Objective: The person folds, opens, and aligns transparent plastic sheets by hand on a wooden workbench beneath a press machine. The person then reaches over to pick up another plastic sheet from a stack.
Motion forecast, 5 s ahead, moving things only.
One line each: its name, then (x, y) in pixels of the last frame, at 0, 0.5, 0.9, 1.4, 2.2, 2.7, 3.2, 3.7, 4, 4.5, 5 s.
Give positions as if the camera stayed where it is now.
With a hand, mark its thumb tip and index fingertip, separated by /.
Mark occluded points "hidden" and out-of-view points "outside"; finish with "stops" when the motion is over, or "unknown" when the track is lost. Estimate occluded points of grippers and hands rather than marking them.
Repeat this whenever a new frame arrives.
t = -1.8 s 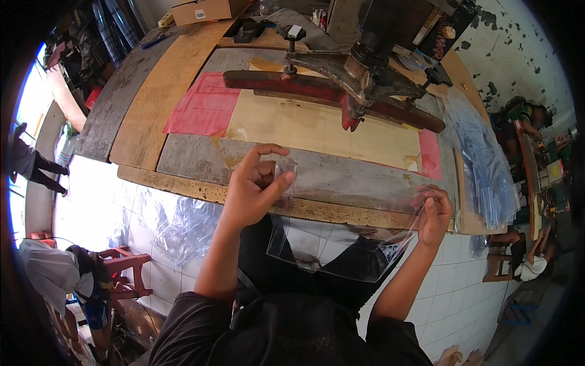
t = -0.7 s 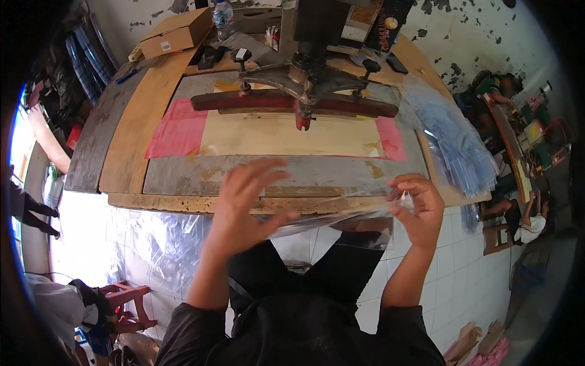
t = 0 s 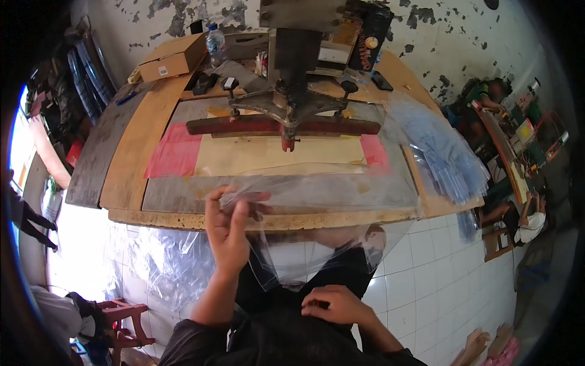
transparent plastic sheet: (315, 222) (315, 220) (309, 205) (324, 245) (340, 241) (339, 247) (339, 257) stops
left hand: (244, 203)/(236, 187) (230, 207)/(223, 193) (223, 204)/(221, 191) (254, 215)/(240, 196) (274, 226)/(263, 204) (272, 250)/(279, 209) (293, 231)/(303, 223) (298, 239)/(309, 221) (301, 238)/(307, 224) (294, 237)/(300, 230) (304, 242)/(304, 227)
right hand: (305, 315)/(306, 304) (345, 258)/(352, 245) (394, 280)/(393, 282) (349, 244)/(362, 196) (411, 210)/(381, 174) (387, 217)/(327, 195) (386, 226)/(335, 205) (391, 229)/(337, 204) (400, 236)/(347, 212) (395, 234)/(339, 215) (399, 239)/(343, 211)

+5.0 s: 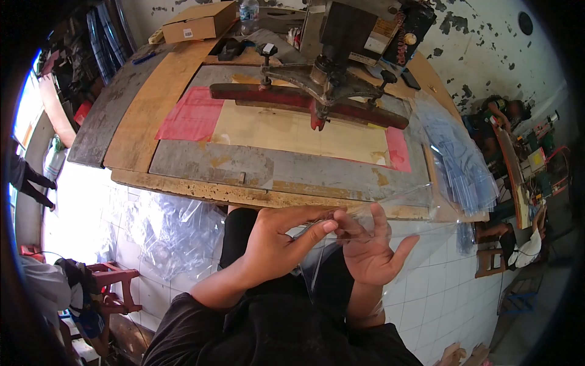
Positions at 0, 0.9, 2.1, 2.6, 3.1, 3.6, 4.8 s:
transparent plastic sheet: (364, 249) (366, 250) (371, 257) (367, 255) (350, 250) (327, 239) (313, 249)
left hand: (333, 227)/(333, 212) (300, 196)/(311, 194) (331, 306)/(366, 203) (338, 298)/(372, 206) (342, 253)/(350, 212) (318, 214)/(309, 211) (310, 221)/(305, 204)
right hand: (420, 238)/(375, 201) (419, 227)/(400, 193) (372, 277)/(332, 233) (348, 268)/(322, 234) (337, 263)/(307, 221) (329, 259)/(294, 242) (350, 251)/(356, 237)

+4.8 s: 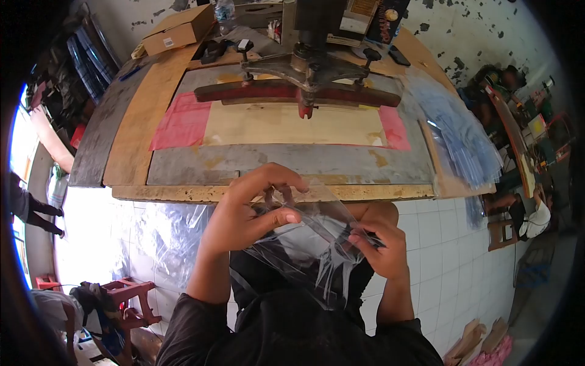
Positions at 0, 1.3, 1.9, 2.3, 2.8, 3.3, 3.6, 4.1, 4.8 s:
transparent plastic sheet: (313, 240) (299, 216) (310, 211) (333, 221) (346, 226) (345, 227) (343, 227) (341, 220) (343, 218)
left hand: (303, 213)/(296, 195) (209, 161)/(222, 170) (210, 194)/(221, 200) (254, 251)/(266, 214) (290, 226)/(292, 211) (292, 201)/(289, 205) (294, 202)/(294, 205) (308, 202)/(308, 195) (343, 230)/(340, 198)
right hand: (353, 238)/(358, 222) (361, 229)/(364, 209) (391, 204)/(386, 201) (415, 198)/(414, 196) (438, 200)/(433, 195) (435, 201)/(430, 199) (431, 200)/(426, 200) (426, 200)/(441, 191) (362, 218)/(365, 209)

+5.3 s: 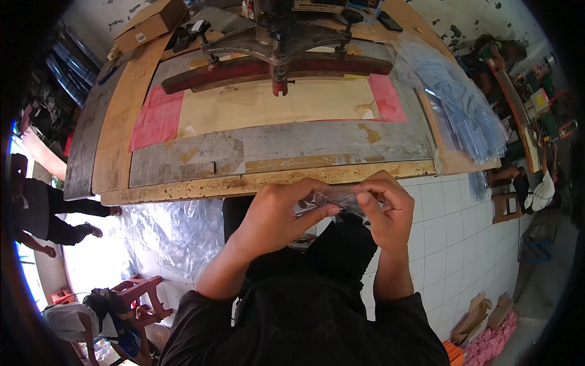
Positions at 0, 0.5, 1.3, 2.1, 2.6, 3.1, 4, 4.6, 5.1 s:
transparent plastic sheet: (334, 203) (323, 178) (351, 213) (347, 215) (340, 221) (337, 223) (316, 227) (300, 215) (303, 217)
left hand: (333, 214)/(324, 192) (285, 160)/(282, 145) (332, 215)/(330, 165) (331, 222)/(346, 171) (324, 224)/(331, 181) (319, 231)/(323, 198) (300, 212)/(301, 198) (275, 193)/(285, 158) (278, 198)/(290, 168)
right hand: (357, 195)/(355, 190) (431, 223)/(439, 210) (348, 228)/(323, 201) (324, 234)/(309, 217) (315, 234)/(311, 204) (311, 241)/(306, 195) (309, 233)/(300, 194) (287, 214)/(270, 187) (294, 217)/(271, 185)

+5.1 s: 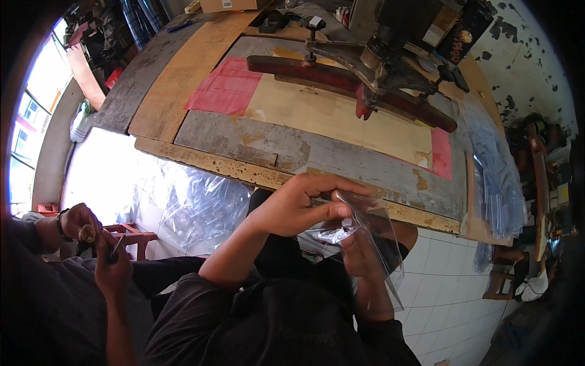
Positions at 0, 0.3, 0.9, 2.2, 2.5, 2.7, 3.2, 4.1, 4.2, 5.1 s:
transparent plastic sheet: (358, 238) (357, 237) (342, 224) (342, 234) (336, 247) (340, 243) (376, 239) (360, 246) (360, 247) (353, 243)
left hand: (351, 215)/(361, 191) (350, 212)/(361, 189) (309, 157)/(314, 151) (316, 236)/(326, 185) (317, 202)/(315, 188) (307, 182)/(307, 174) (364, 242)/(373, 205) (361, 228)/(364, 203) (364, 236)/(371, 211) (363, 221)/(354, 210)
right hand: (350, 235)/(332, 198) (347, 239)/(329, 204) (399, 277)/(378, 253) (376, 252)/(392, 245) (389, 250)/(398, 237) (400, 246)/(400, 235) (389, 243)/(404, 212) (382, 248)/(390, 223) (382, 251)/(386, 225) (370, 231)/(376, 208)

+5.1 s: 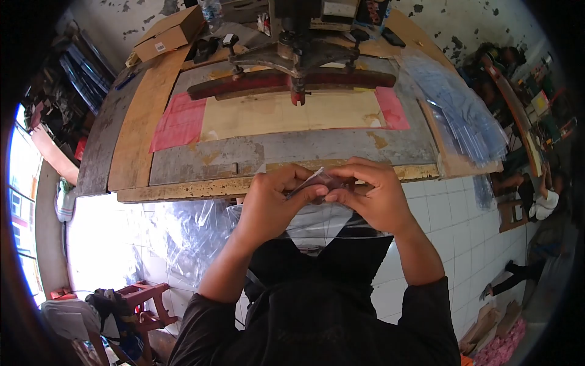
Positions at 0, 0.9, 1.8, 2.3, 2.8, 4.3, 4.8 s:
transparent plastic sheet: (320, 212) (326, 184) (324, 188) (322, 190) (324, 191) (325, 186) (326, 186)
left hand: (321, 189)/(312, 183) (274, 198)/(268, 181) (270, 175)/(275, 163) (260, 156)/(270, 157) (261, 154)/(272, 152) (274, 153)/(278, 161) (270, 164)/(275, 166)
right hand: (330, 196)/(327, 173) (412, 145)/(407, 140) (402, 145)/(401, 136) (403, 149)/(401, 141) (399, 148)/(398, 139) (401, 146)/(400, 139) (404, 147)/(404, 139)

